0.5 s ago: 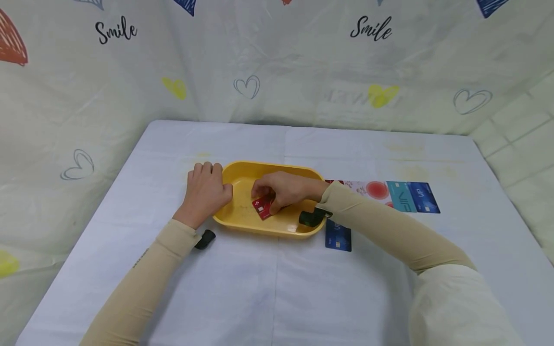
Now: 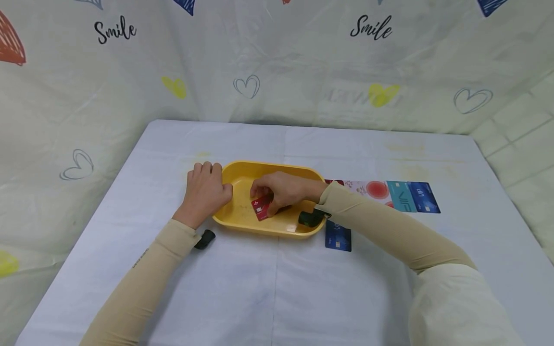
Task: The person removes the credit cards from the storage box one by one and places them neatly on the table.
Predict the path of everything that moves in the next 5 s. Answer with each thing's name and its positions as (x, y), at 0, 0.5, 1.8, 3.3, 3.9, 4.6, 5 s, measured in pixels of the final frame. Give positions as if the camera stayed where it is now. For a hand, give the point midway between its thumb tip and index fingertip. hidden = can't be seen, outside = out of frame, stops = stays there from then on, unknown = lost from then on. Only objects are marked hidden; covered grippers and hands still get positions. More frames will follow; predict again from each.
red VIP card: (267, 208) (268, 211) (271, 217) (304, 185) (332, 184) (359, 192) (367, 203)
right hand: (266, 207) (265, 207) (267, 209) (311, 175) (343, 173) (372, 182) (380, 193)

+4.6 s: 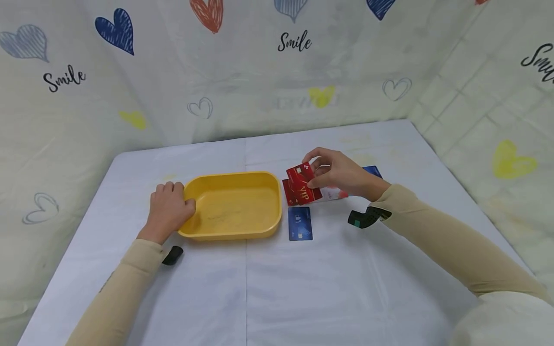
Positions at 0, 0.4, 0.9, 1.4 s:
red VIP card: (304, 184) (314, 192) (320, 203) (324, 214)
right hand: (313, 173) (324, 182) (330, 193) (334, 205)

